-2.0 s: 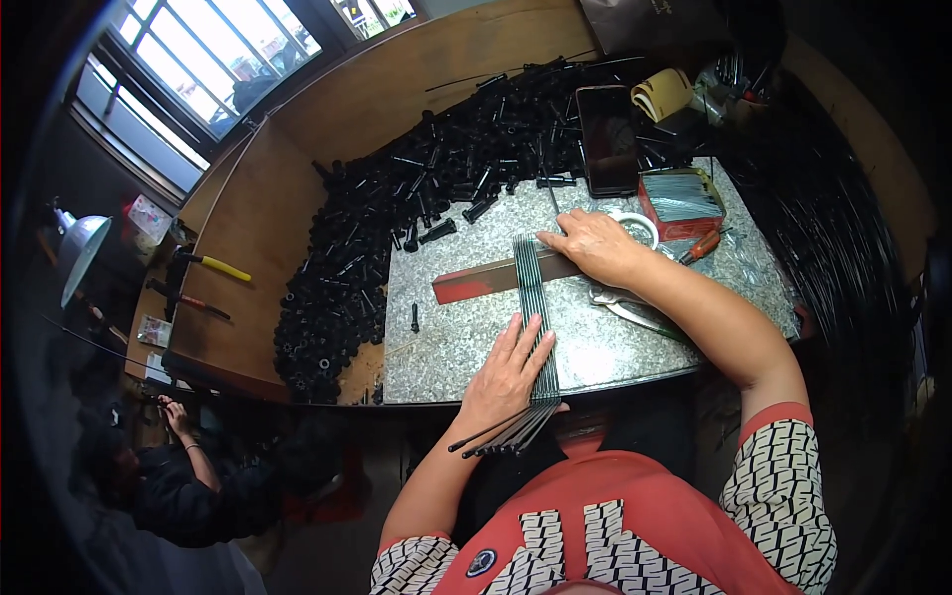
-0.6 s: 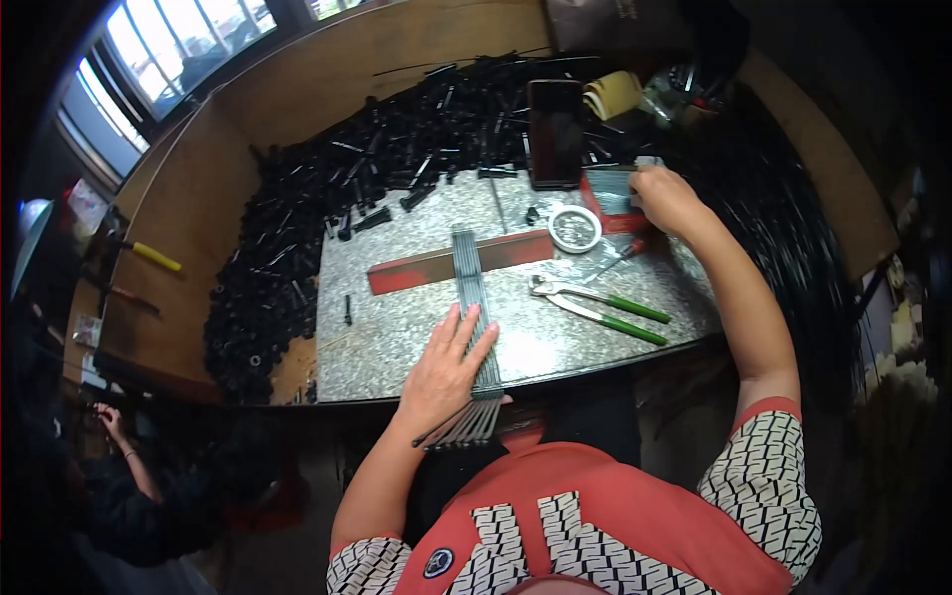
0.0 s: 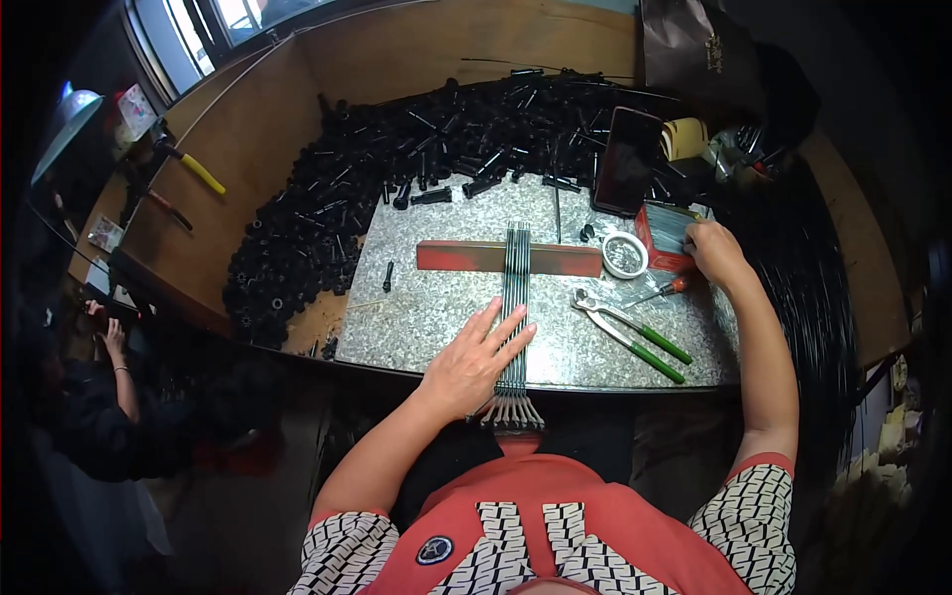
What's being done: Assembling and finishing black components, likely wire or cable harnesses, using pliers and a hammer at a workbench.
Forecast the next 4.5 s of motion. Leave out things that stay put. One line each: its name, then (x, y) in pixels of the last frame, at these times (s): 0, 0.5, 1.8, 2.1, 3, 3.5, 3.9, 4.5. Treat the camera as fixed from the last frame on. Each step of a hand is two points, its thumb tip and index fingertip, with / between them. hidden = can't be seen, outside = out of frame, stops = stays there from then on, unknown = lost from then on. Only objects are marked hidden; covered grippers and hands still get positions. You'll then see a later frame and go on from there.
bundle of black umbrella ribs: (513, 330) (512, 328) (511, 331) (509, 331) (512, 329) (584, 345) (581, 355) (541, 363)
left hand: (496, 360)/(533, 325) (510, 372)/(526, 322) (522, 399)/(524, 321) (523, 399)/(524, 322) (521, 403)/(525, 322) (508, 461)/(522, 346) (524, 381)/(514, 342) (531, 350)/(545, 309)
right hand: (695, 248)/(696, 241) (621, 225)/(613, 212) (557, 238)/(554, 233) (551, 236)/(536, 221) (667, 224)/(660, 213) (678, 240)/(675, 234) (639, 267)/(642, 247) (637, 328)/(643, 320)

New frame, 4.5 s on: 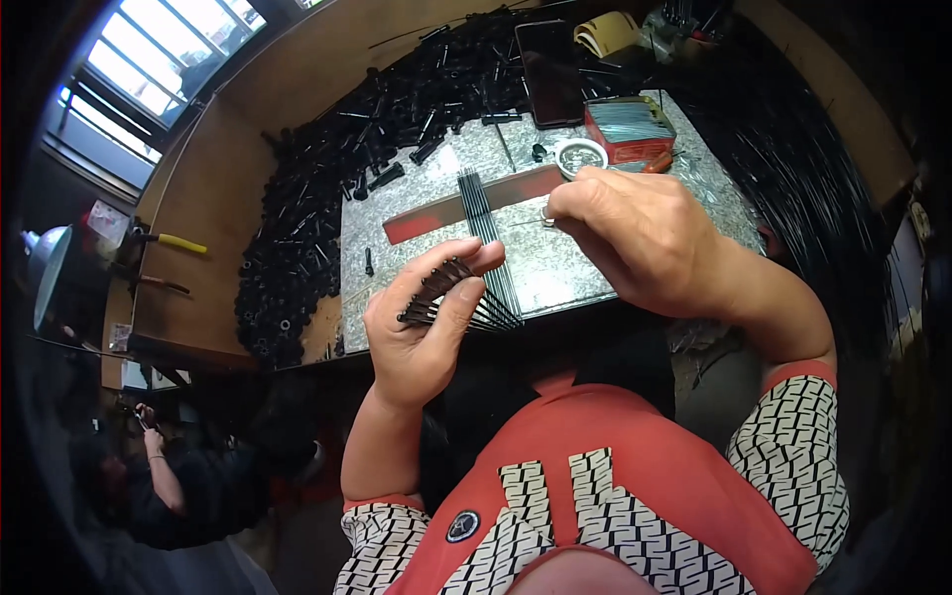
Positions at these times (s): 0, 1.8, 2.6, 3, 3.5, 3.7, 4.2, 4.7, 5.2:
bundle of black umbrella ribs: (494, 290) (477, 279) (497, 296) (514, 261) (488, 277) (450, 270) (498, 281) (566, 232) (526, 264)
thin silver tie wire: hidden (515, 272) (450, 299) (366, 59) hidden hidden hidden hidden hidden
left hand: (473, 280)/(470, 237) (515, 310)/(518, 268) (543, 344)/(528, 272) (527, 322)/(508, 245) (474, 223)/(477, 236) (412, 238)/(428, 240) (458, 275)/(488, 266) (568, 359)/(577, 340) (498, 237)/(448, 166)
right hand: (570, 221)/(560, 208) (585, 249)/(550, 231) (502, 310)/(465, 282) (502, 31)/(470, 30) unknown

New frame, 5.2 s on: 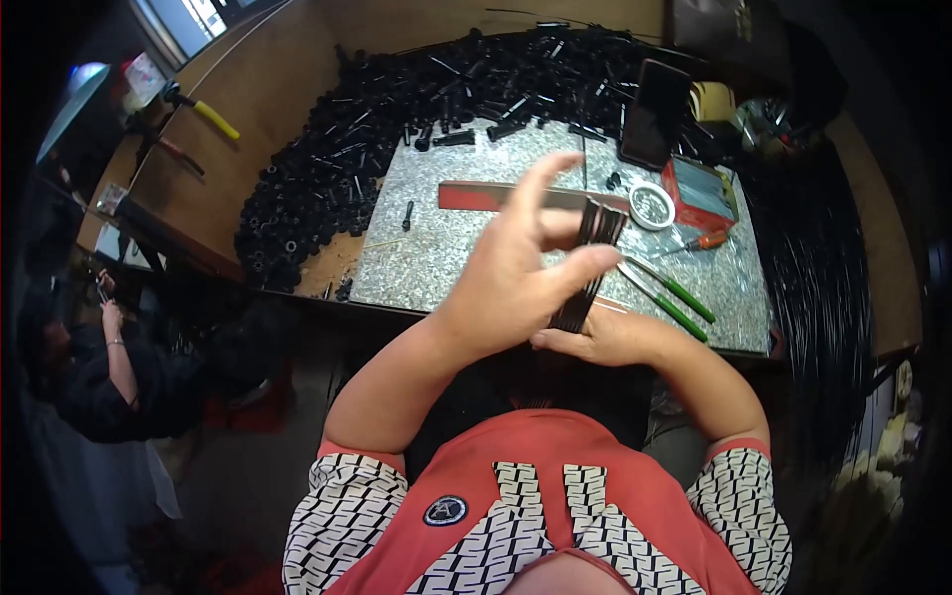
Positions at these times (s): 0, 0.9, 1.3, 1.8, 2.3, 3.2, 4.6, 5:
bundle of black umbrella ribs: (583, 283) (565, 330) (561, 335) (544, 330) (541, 327) hidden (539, 326) (539, 324)
small black plastic notch hub: hidden hidden hidden (504, 196) (505, 224) (512, 237) (521, 243) (519, 242)
left hand: (590, 251)/(567, 162) (358, 193)/(330, 173) (371, 184)/(357, 162) (506, 204)/(493, 175) (498, 222)/(504, 201) (506, 234)/(512, 212) (516, 265)/(523, 244) (520, 264)/(526, 244)
right hand: (538, 344)/(543, 337) (559, 297)/(560, 304) (556, 290)/(553, 302) (533, 290)/(530, 300) (532, 285)/(527, 299) unknown

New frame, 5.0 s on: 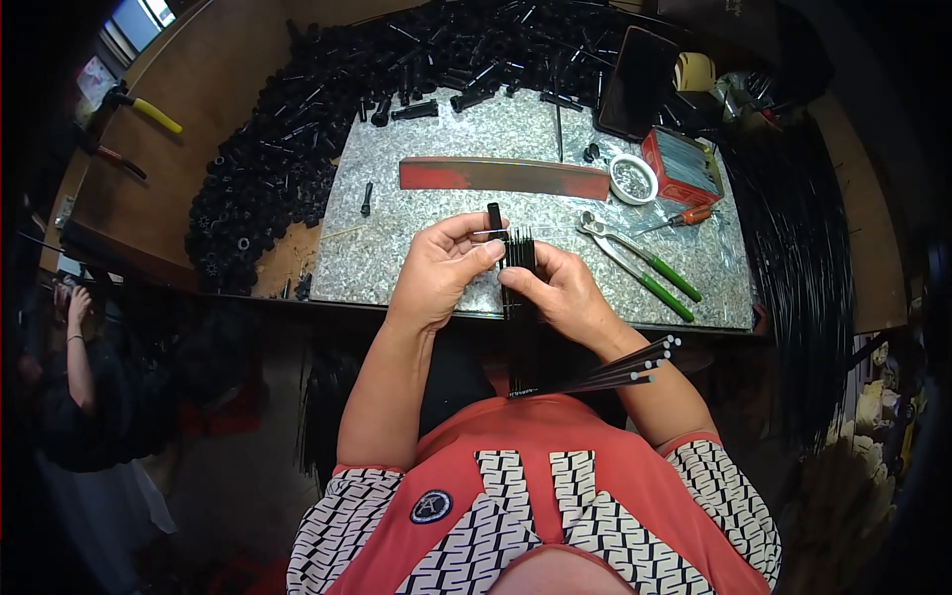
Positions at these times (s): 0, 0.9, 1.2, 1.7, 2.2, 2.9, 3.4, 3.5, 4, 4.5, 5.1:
small black plastic notch hub: (495, 223) (492, 229) (496, 231) (487, 231) (497, 236) (499, 231) (508, 229) (507, 228) (515, 231) (534, 239) hidden
black plastic tubular sleeve: (473, 98) (473, 98) (473, 98) (473, 98) (473, 98) (473, 98) (473, 98) (470, 100) (508, 113) (533, 203) (522, 201)
left hand: (498, 248)/(503, 224) (491, 255)/(499, 243) (488, 249)/(513, 247) (478, 249)/(506, 241) (482, 250)/(524, 244) (482, 247)/(515, 242) (493, 242)/(530, 228) (492, 244)/(529, 230) (498, 248)/(536, 233) (519, 244)/(557, 251) (519, 249)/(558, 255)
right hand: (503, 274)/(502, 270) (499, 280)/(512, 289) (501, 282)/(526, 296) (503, 276)/(518, 290) (507, 273)/(519, 293) (517, 284)/(534, 296) (517, 119)/(506, 103) (494, 112)/(479, 93) (514, 129)/(517, 114) (546, 206)/(522, 184) (534, 210)/(508, 178)

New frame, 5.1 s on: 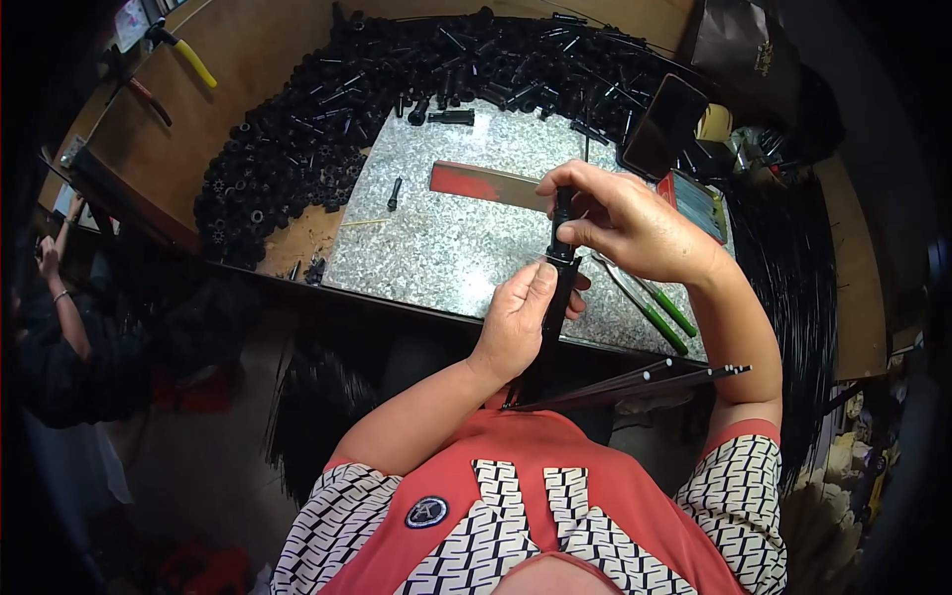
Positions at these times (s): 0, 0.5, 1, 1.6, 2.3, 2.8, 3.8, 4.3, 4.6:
bundle of black umbrella ribs: (544, 335) (539, 332) (543, 330) (526, 322) (523, 328) (532, 317) (535, 306) (501, 271) (430, 252)
black plastic tubular sleeve: (562, 220) (557, 218) (559, 226) (531, 217) (526, 222) (528, 221) (520, 217) (497, 179) (439, 187)
left hand: (547, 265)/(578, 276) (533, 256)/(567, 263) (535, 259)/(568, 264) (513, 258)/(539, 246) (513, 264)/(548, 256) (520, 265)/(556, 240) (527, 266)/(549, 240) (474, 247)/(498, 219) (460, 252)/(449, 216)
right hand: (568, 231)/(549, 197) (560, 233)/(557, 192) (553, 280)/(559, 258) (535, 282)/(549, 297) (544, 285)/(542, 315) (544, 287)/(535, 316) (543, 283)/(549, 309) (507, 258)/(523, 277) (465, 270)/(491, 278)

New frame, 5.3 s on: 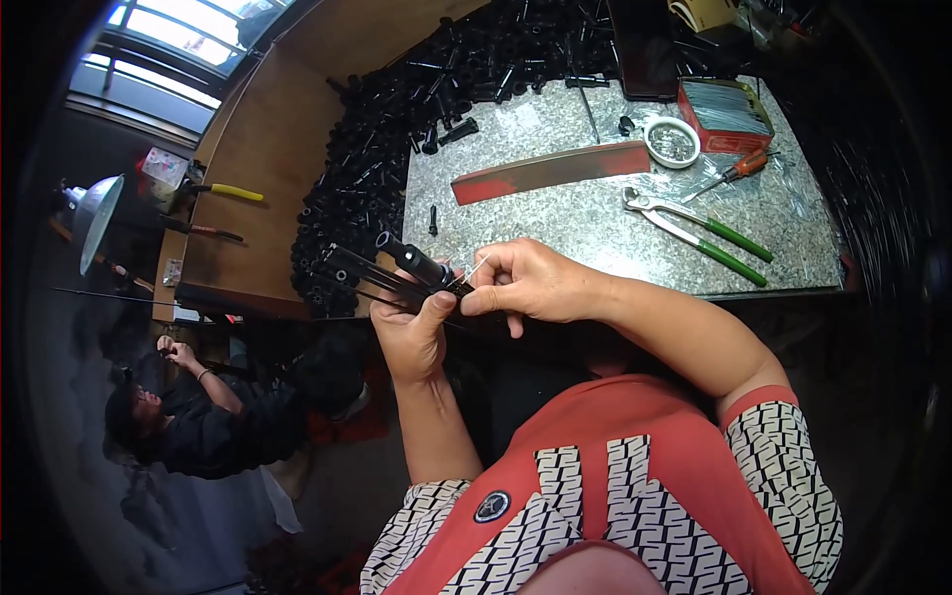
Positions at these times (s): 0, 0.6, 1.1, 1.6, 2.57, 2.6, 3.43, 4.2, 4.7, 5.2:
bundle of black umbrella ribs: (409, 295) (413, 282) (413, 275) (409, 280) (432, 281) (427, 280) (433, 281) (439, 291) (464, 291) (477, 285)
black plastic tubular sleeve: (412, 260) (420, 254) (405, 252) (394, 262) (428, 260) (422, 266) (428, 271) (437, 279) (472, 286) (483, 279)
green-handled pincers: (696, 231) (696, 231) (696, 231) (696, 231) (696, 231) (696, 231) (693, 227) (694, 212) (638, 229) (623, 280)
left hand: (450, 287)/(429, 264) (451, 285)/(436, 250) (453, 266)/(417, 245) (460, 275)/(440, 264) (492, 269)/(479, 252) (487, 271)/(476, 258) (459, 320)/(486, 278) (509, 280)/(491, 283) (553, 308)/(508, 272) (561, 328)/(521, 258)
right hand: (466, 303)/(491, 300) (468, 291)/(494, 289) (462, 284)/(481, 284) (469, 289)/(481, 286) (567, 286)/(570, 253) (581, 280)/(584, 248) (703, 254)/(718, 237) (706, 246)/(724, 236) (668, 227)/(682, 201) (661, 293)/(670, 269)

